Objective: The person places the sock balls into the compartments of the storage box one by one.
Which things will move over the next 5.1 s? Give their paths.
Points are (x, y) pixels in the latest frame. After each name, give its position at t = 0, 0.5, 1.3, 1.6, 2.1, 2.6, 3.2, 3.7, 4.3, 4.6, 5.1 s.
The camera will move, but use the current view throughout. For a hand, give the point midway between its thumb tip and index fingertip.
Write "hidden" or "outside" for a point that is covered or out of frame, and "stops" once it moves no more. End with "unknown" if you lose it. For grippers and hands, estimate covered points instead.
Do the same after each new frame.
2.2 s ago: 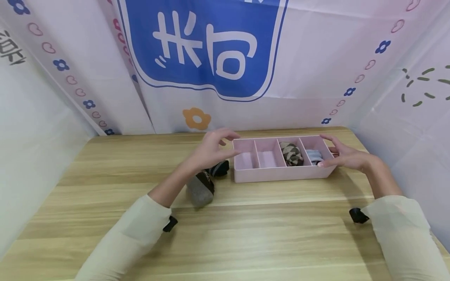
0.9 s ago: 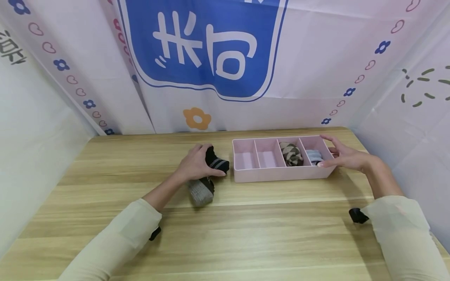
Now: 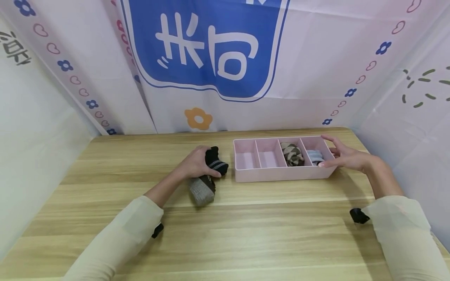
black striped sock ball: (216, 162) (215, 157) (222, 148) (227, 147) (237, 144) (247, 143) (259, 142) (268, 143) (272, 148) (272, 150) (273, 153)
left hand: (209, 160) (210, 157) (219, 148) (223, 148) (233, 145) (243, 143) (255, 143) (263, 144) (267, 148) (267, 149) (268, 152)

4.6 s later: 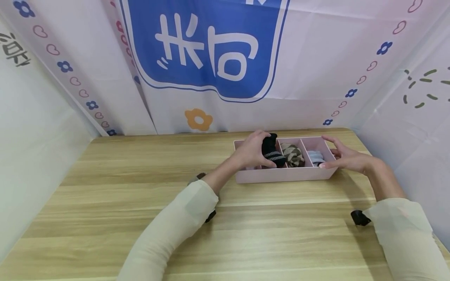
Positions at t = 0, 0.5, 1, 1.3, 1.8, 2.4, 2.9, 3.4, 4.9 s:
gray and brown sock ball: (198, 179) (198, 179) (198, 179) (198, 179) (198, 179) (198, 179) (198, 179) (200, 190) (213, 169)
left hand: (268, 150) (268, 153) (268, 155) (270, 154) (264, 153) (234, 151) (211, 164) (200, 184) (210, 168)

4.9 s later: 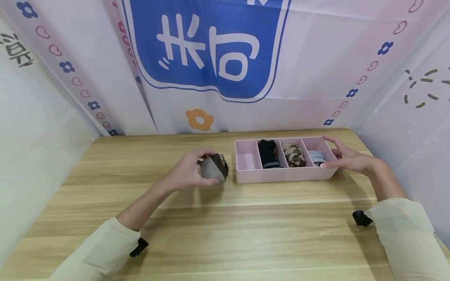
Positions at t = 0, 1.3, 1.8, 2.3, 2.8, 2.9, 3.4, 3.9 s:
gray and brown sock ball: (214, 169) (238, 149) (242, 148) (245, 150) (248, 154) (248, 156) (248, 159) (247, 160)
left hand: (211, 168) (233, 147) (238, 147) (244, 149) (247, 154) (247, 155) (247, 159) (245, 159)

